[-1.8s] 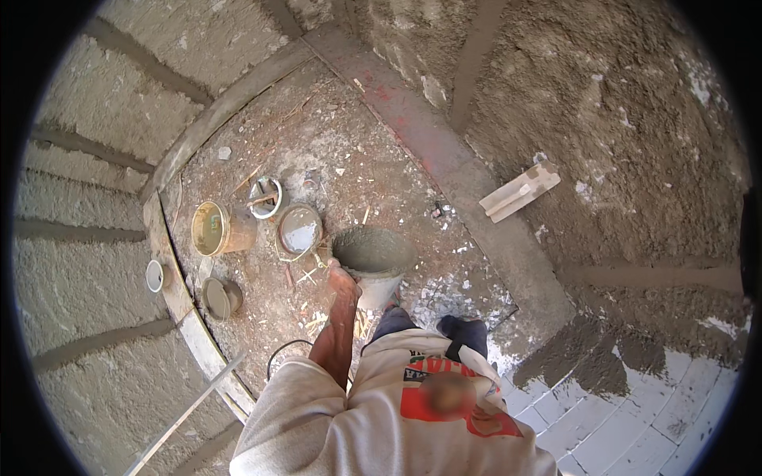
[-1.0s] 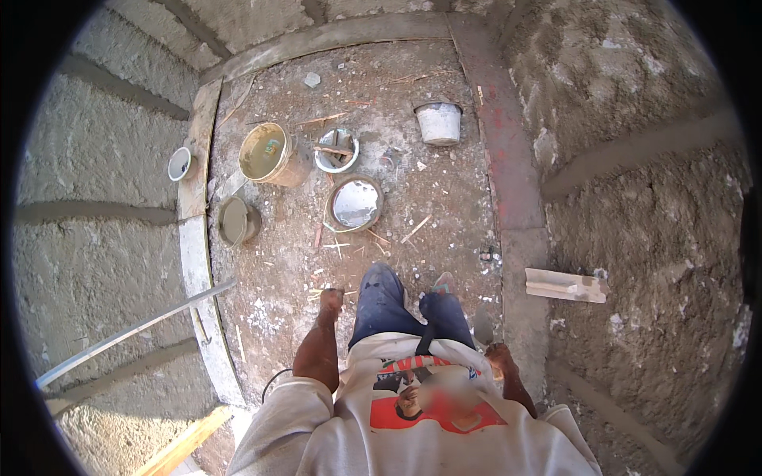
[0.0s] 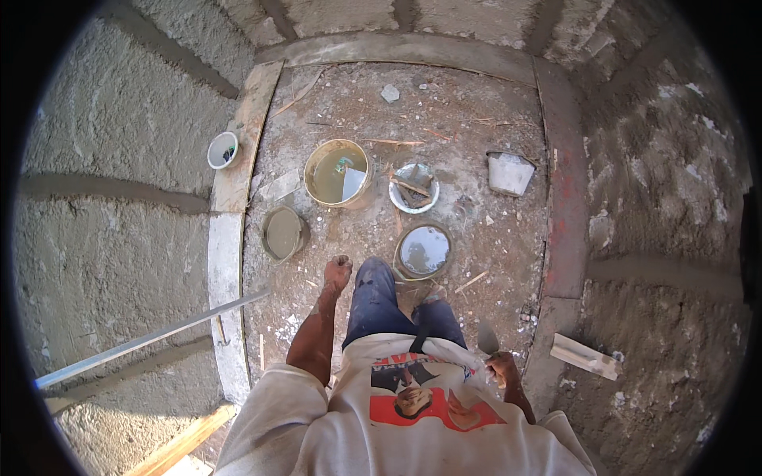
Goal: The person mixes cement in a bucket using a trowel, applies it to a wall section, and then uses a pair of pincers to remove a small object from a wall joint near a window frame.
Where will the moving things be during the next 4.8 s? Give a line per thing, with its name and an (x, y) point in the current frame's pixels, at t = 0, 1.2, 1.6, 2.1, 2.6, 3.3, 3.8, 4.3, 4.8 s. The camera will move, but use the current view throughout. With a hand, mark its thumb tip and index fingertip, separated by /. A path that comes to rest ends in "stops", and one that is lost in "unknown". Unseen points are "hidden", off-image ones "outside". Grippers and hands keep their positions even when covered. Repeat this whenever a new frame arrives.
steel trowel with wooden handle: (487, 339) (384, 303) (374, 320) (372, 323) (366, 337) (374, 320) (355, 354) (328, 358) (343, 363)
clear plastic cup: hidden hidden (333, 166) (365, 196) (387, 234) (328, 158) hidden hidden hidden
left hand: (351, 265)/(348, 262) (345, 176)/(345, 165) (331, 174)/(330, 175) (351, 200)/(357, 200) (377, 238)/(377, 233) (323, 165)/(323, 164) (350, 212)/(356, 203) (384, 272)/(395, 260) (416, 261)/(414, 252)
right hand: (485, 361)/(487, 363) (368, 320)/(371, 327) (355, 335)/(359, 339) (346, 347)/(351, 345) (349, 346)/(346, 355) (353, 334)/(356, 335) (332, 357)/(326, 360) (306, 362)/(302, 363) (324, 360)/(320, 358)

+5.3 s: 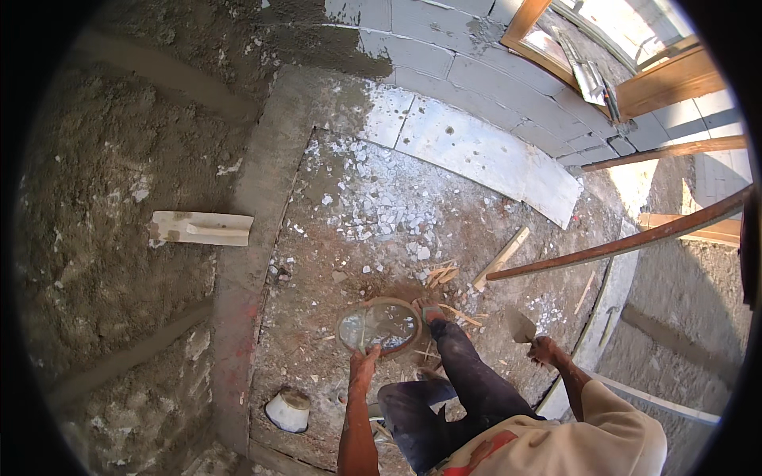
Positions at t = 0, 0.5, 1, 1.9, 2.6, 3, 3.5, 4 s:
steel trowel with wooden handle: (520, 325) (512, 321) (467, 273) (323, 164) (332, 162) (329, 152) (331, 151) (336, 175)
reddish mortar bucket with yellow handle: (380, 327) (341, 200) (323, 169) stops
left hand: (379, 346)/(374, 351) (347, 195)/(337, 205) (322, 166)/(314, 173) (406, 241)/(401, 242) (379, 228)/(373, 229) stops
right hand: (528, 355)/(531, 354) (510, 347)/(514, 350) (477, 292)/(475, 311) (333, 159)/(336, 160) (343, 157)/(345, 157) (351, 141)/(343, 138) (352, 156)/(354, 153) (340, 187)/(345, 185)

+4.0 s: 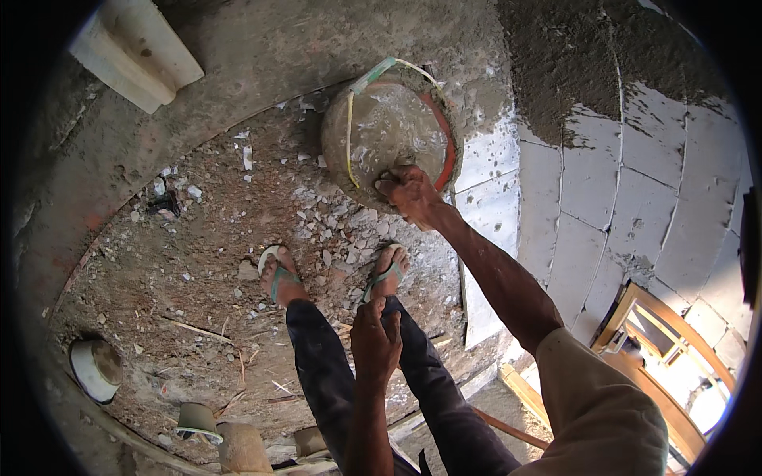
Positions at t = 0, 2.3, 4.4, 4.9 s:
steel trowel with wooden handle: (398, 167) (405, 161) (410, 154) (450, 142)
right hand: (385, 191)/(392, 193) (439, 190)/(444, 181) (442, 184)/(437, 212) (491, 168)/(495, 165)

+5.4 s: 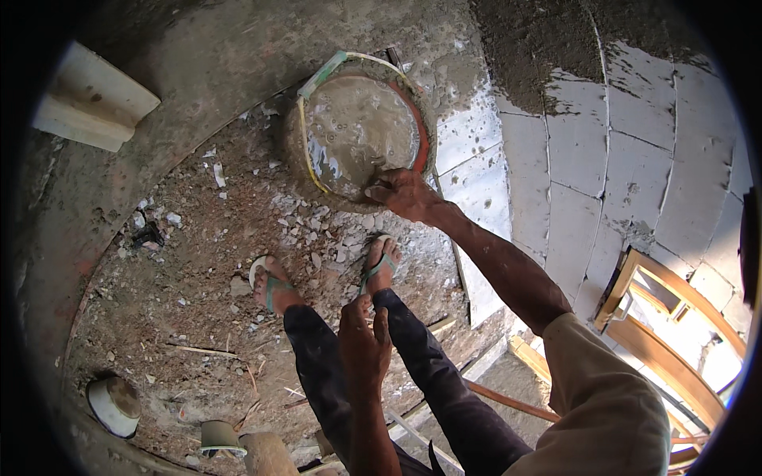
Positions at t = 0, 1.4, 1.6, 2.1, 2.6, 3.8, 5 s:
steel trowel with wooden handle: (376, 180) (409, 116) (395, 152) (354, 171) (377, 157) (401, 129) (563, 117)
left hand: (382, 310)/(367, 300) (386, 307)/(371, 299) (387, 308)/(371, 298) (387, 311)/(372, 301) (366, 363)/(351, 352) (372, 403)/(341, 398) (357, 400)/(330, 391)
right hand: (373, 189)/(379, 190) (446, 163)/(450, 149) (405, 171)/(406, 166) (383, 201)/(388, 194) (405, 196)/(410, 179) (428, 184)/(428, 170) (572, 169)/(565, 177)

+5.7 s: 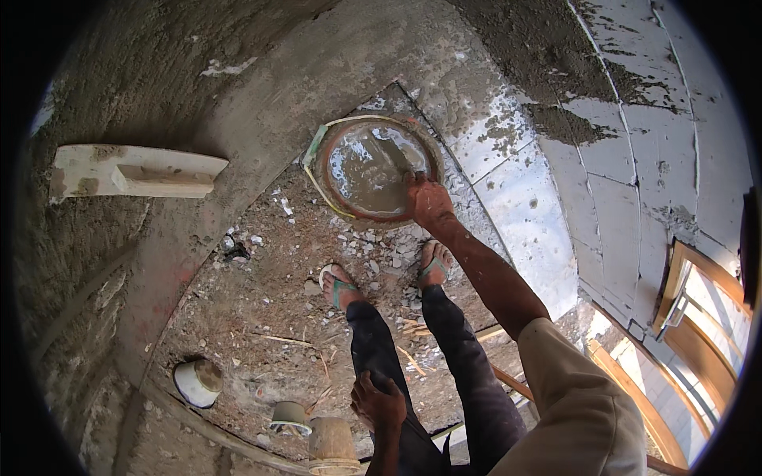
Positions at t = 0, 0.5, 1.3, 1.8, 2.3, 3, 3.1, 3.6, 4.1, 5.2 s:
steel trowel with wooden handle: (394, 155) (371, 185) (515, 184) (406, 178) (382, 196) (693, 98) (697, 133) (405, 153) (381, 192) (419, 174)
left hand: (389, 383)/(367, 373) (386, 383)/(366, 374) (388, 377)/(368, 367) (388, 384)/(366, 374) (389, 382)/(367, 372) (380, 370)/(362, 362) (382, 370)/(364, 363) (387, 383)/(367, 375) stops
right hand: (411, 196)/(412, 179) (392, 221)/(399, 203) (532, 236)/(536, 233) (410, 206)/(412, 203) (413, 221)/(418, 205) (689, 128)/(677, 139) (690, 169)/(677, 183) (421, 191)/(421, 180) (396, 219)/(403, 198) (459, 212)/(457, 197)

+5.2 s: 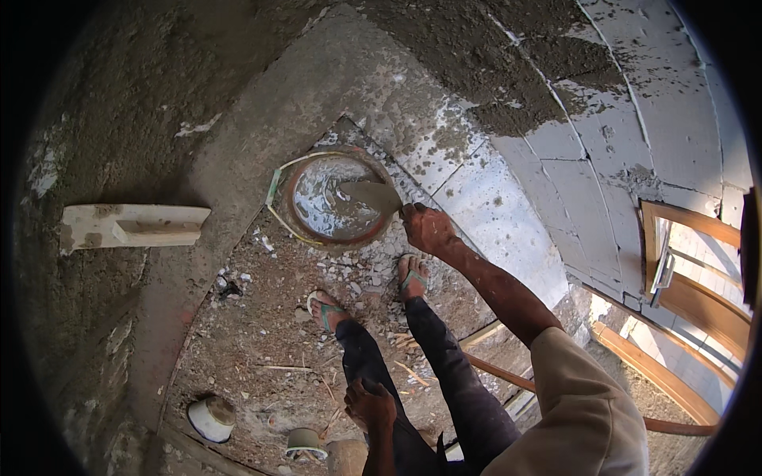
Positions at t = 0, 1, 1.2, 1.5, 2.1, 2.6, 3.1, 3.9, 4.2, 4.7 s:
steel trowel with wooden handle: (373, 196) (329, 239) (332, 258) hidden (358, 180) (337, 221) (569, 44) hidden hidden (485, 393)
left hand: (378, 387)/(358, 381) (373, 387)/(357, 383) (369, 381)/(355, 377) (370, 379)/(353, 374) (375, 390)/(358, 384) (374, 388)/(356, 384) (371, 393)/(346, 382) (239, 366)/(241, 351) (242, 386)/(238, 365) (245, 401)/(242, 385)
right hand: (415, 223)/(411, 210) (370, 262)/(369, 241) (410, 272)/(409, 262) (669, 80)/(656, 92) (383, 213)/(380, 200) (358, 240)/(363, 217) (614, 77)/(603, 104) (415, 463)/(412, 463) (411, 471)/(407, 471) (456, 424)/(454, 418)

